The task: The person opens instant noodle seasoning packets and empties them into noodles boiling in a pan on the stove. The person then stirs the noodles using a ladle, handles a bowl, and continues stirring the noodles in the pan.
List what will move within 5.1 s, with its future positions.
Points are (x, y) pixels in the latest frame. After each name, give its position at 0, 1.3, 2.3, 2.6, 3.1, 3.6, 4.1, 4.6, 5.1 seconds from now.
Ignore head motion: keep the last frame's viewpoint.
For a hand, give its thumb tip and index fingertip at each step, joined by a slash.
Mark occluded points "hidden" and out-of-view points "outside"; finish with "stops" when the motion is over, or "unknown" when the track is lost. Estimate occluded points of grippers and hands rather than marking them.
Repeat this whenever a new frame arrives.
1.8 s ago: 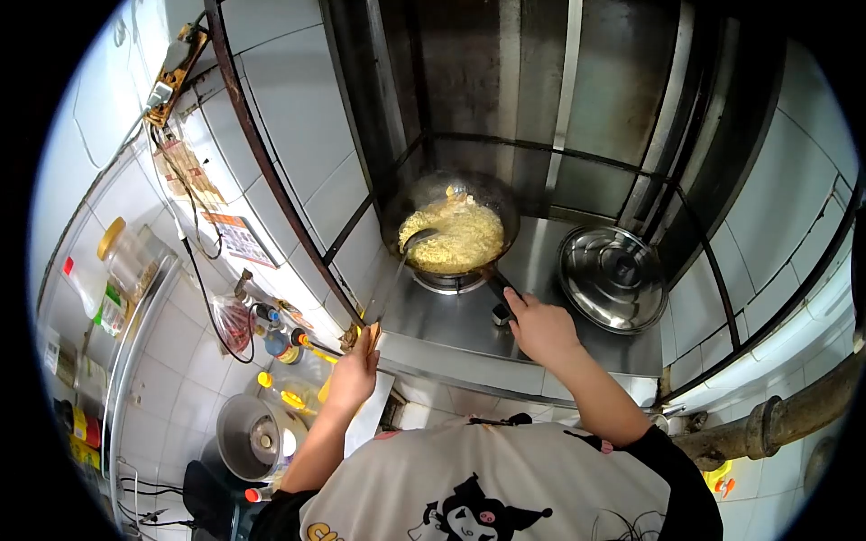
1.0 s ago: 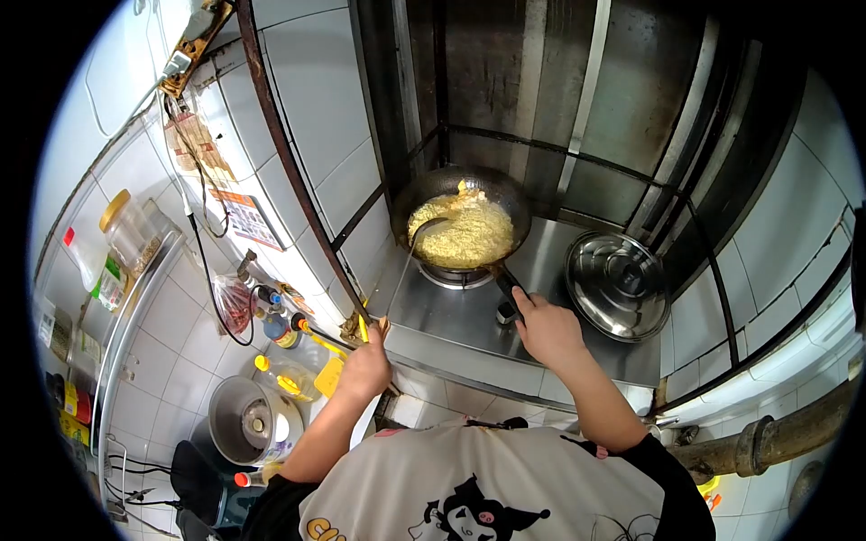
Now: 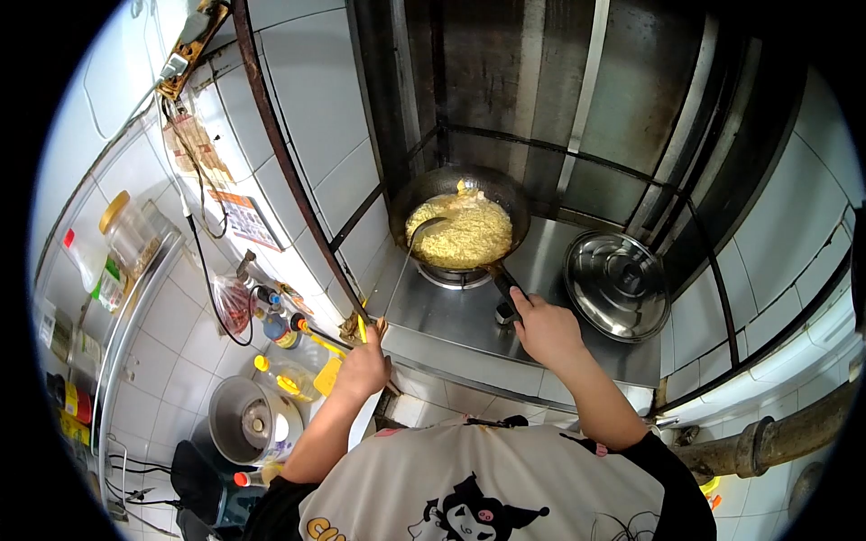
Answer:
metal ladle with wooden handle: (406, 258) (417, 200) (407, 254) (411, 262) (406, 218) (433, 265) (440, 271) (433, 245) (439, 225)
black wok with noodles: (459, 220) (468, 216) (468, 220) (472, 224) (480, 224) (486, 221) (472, 221) (475, 221) (479, 218)
left hand: (385, 359)/(368, 330) (398, 251)/(390, 227) (326, 299)/(363, 274) (365, 309)/(383, 280) (378, 256)/(375, 245) (408, 283)/(413, 280) (422, 276)/(432, 279) (401, 262)/(405, 263) (404, 243)/(412, 242)

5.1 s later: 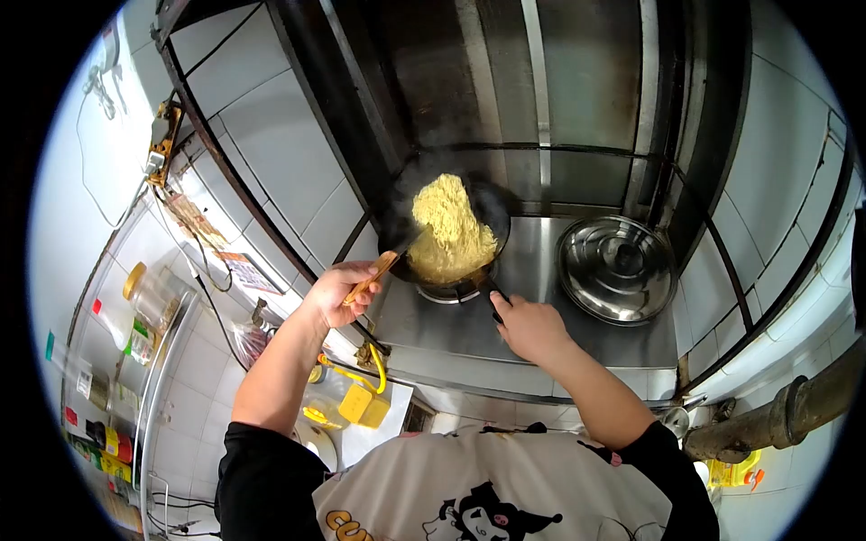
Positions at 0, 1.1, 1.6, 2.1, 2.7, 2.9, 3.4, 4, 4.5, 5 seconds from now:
metal ladle with wooden handle: (402, 248) (397, 250) (392, 250) (399, 269) (412, 257) (416, 268) (414, 263) (393, 252) (378, 228) (386, 260)
left hand: (372, 270)/(383, 268) (362, 269)/(366, 265) (352, 291)/(361, 260) (362, 313)/(364, 291) (380, 298)/(385, 272) (388, 309)/(392, 285) (389, 302)/(393, 278) (361, 298)/(358, 277) (345, 264)/(343, 241) (368, 306)/(361, 287)

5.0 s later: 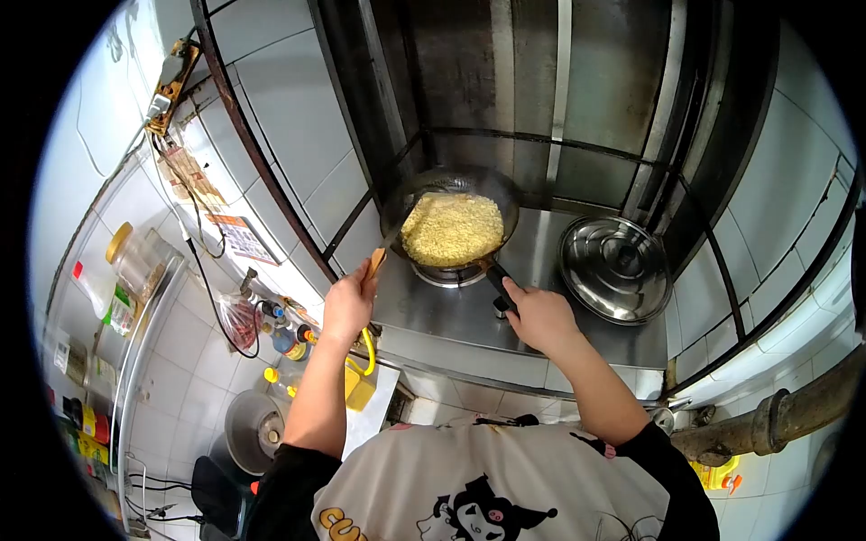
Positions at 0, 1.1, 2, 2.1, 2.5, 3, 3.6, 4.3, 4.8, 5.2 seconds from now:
metal ladle with wooden handle: (391, 237) (406, 271) (435, 271) stops
black stove knob: hidden hidden (500, 304) (500, 303) (501, 303) (502, 304) (499, 304) (499, 303) (500, 303) (517, 320)
left hand: (373, 283)/(367, 263) (380, 318)/(383, 290) (402, 353)/(393, 330) (397, 363)/(391, 344) (412, 387)/(414, 373) (428, 392)/(431, 379) (437, 406)/(442, 393) (439, 405)/(445, 392) (444, 406)/(450, 394) (462, 396)/(471, 382)
right hand: (511, 316)/(509, 282) (521, 326)/(527, 287) (496, 315)/(500, 291) (495, 315)/(503, 293) (494, 315)/(504, 293) (493, 317)/(506, 300) (493, 310)/(503, 298) (493, 308)/(502, 298) (494, 313)/(501, 300) (510, 335)/(520, 308)

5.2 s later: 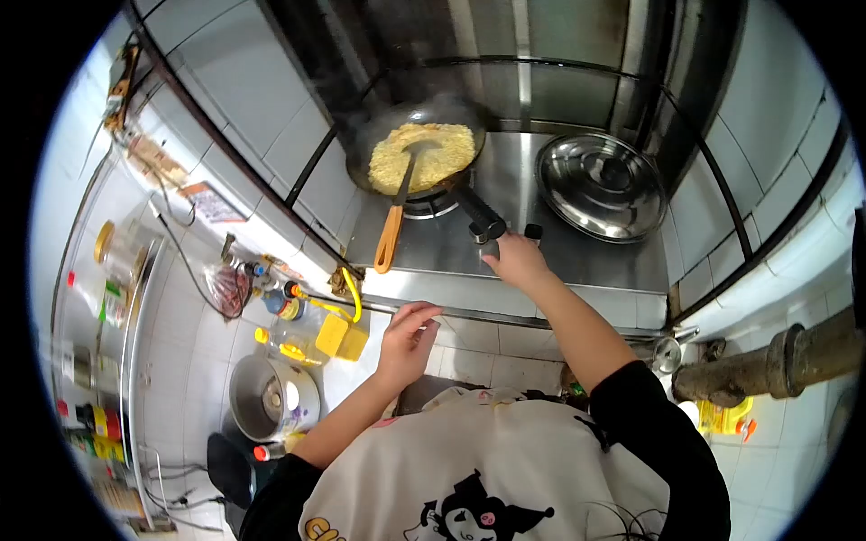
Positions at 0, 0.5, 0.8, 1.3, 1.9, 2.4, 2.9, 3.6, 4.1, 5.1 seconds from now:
left hand: (433, 327)/(440, 311) (450, 276)/(452, 257) (454, 266)/(453, 251) (554, 327)/(560, 325) (600, 539)/(609, 538) outside outside outside unknown
right hand: (487, 259)/(496, 230) (486, 258)/(497, 235) (481, 246)/(494, 223) (571, 374)/(593, 353) outside outside outside outside unknown

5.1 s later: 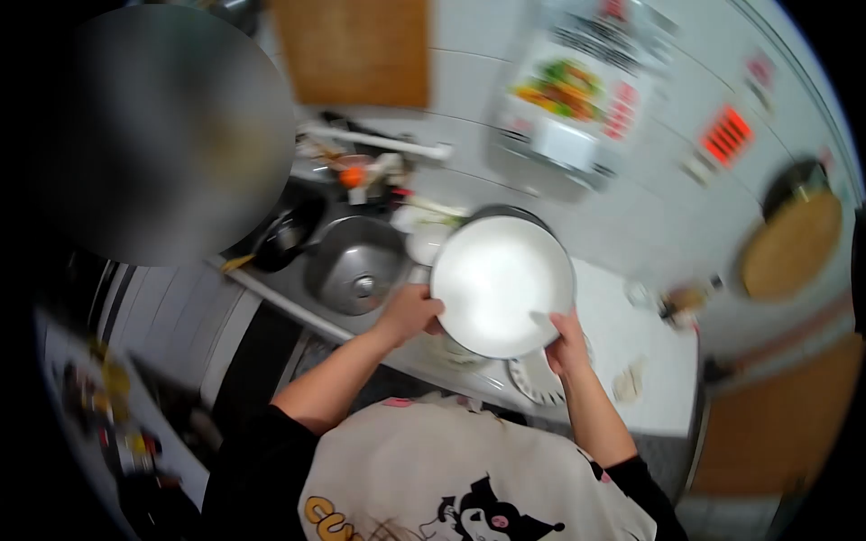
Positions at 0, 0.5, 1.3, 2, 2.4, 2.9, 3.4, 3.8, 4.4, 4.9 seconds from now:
large white bowl with flower pattern: (502, 285) (213, 285) (123, 325) (104, 309) (104, 330) (109, 347) (113, 346) (118, 373) (120, 394) (119, 393)
clear oil bottle with yellow cap: hidden hidden (104, 405) (104, 405) (102, 405) (97, 423) (92, 419) stops
yellow plastic box: hidden hidden (115, 379) (115, 379) (115, 379) (115, 379) (116, 382) (98, 399) stops
left hand: (442, 306)/(449, 307) (177, 320)/(204, 307) (117, 354)/(127, 350) (82, 383)/(73, 396) (86, 396)/(83, 405) (84, 417)/(81, 428) (113, 384)/(103, 382) (94, 388)/(83, 391) (102, 386)/(96, 388) (95, 371)/(89, 371)
right hand: (552, 313)/(554, 284) (252, 272)/(253, 268) (134, 297)/(138, 305) (106, 285)/(111, 294) (104, 305)/(108, 314) (109, 324)/(113, 330) (113, 324)/(117, 329) (119, 351)/(120, 356) (120, 372)/(121, 378) (117, 374)/(123, 366)

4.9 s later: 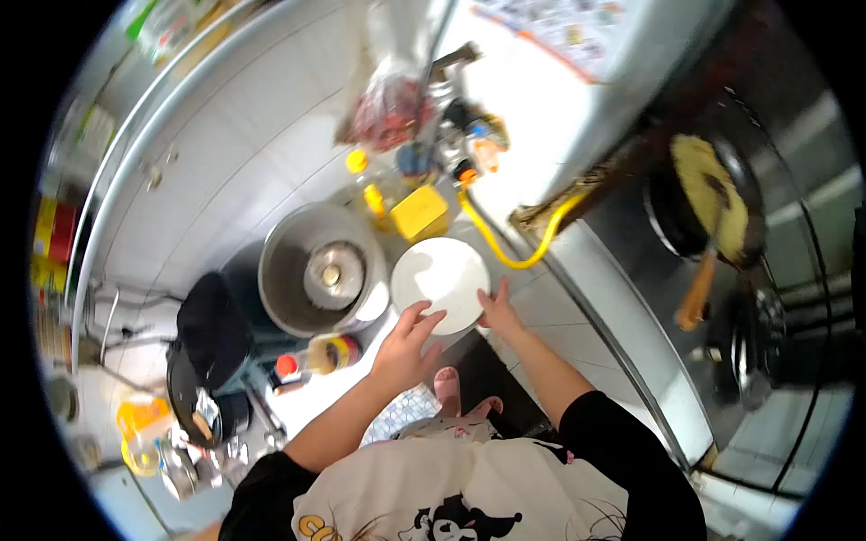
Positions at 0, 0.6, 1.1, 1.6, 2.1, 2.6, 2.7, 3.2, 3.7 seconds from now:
metal ladle with wooden handle: (712, 246) (712, 246) (718, 231) (709, 174) (741, 234) (728, 234) (725, 234) (749, 244) (739, 217)
black stove knob: (699, 312) (699, 312) (699, 312) (701, 317) (702, 323) (700, 316) (700, 313) (714, 325) hidden
left hand: (439, 347)/(442, 315) (631, 373)/(659, 345) (683, 285)/(701, 241) (693, 218)/(688, 195) (723, 286)/(718, 264) (697, 297)/(699, 257) (694, 298)/(696, 257) (704, 308)/(726, 258) (708, 265)/(723, 230)
right hand: (475, 291)/(500, 280) (704, 358)/(696, 343) (742, 374)/(752, 347) (736, 376)/(763, 344) (703, 323)/(709, 316) (703, 319)/(705, 312) (699, 319)/(704, 311) (722, 328)/(737, 311) (762, 357)/(752, 327)

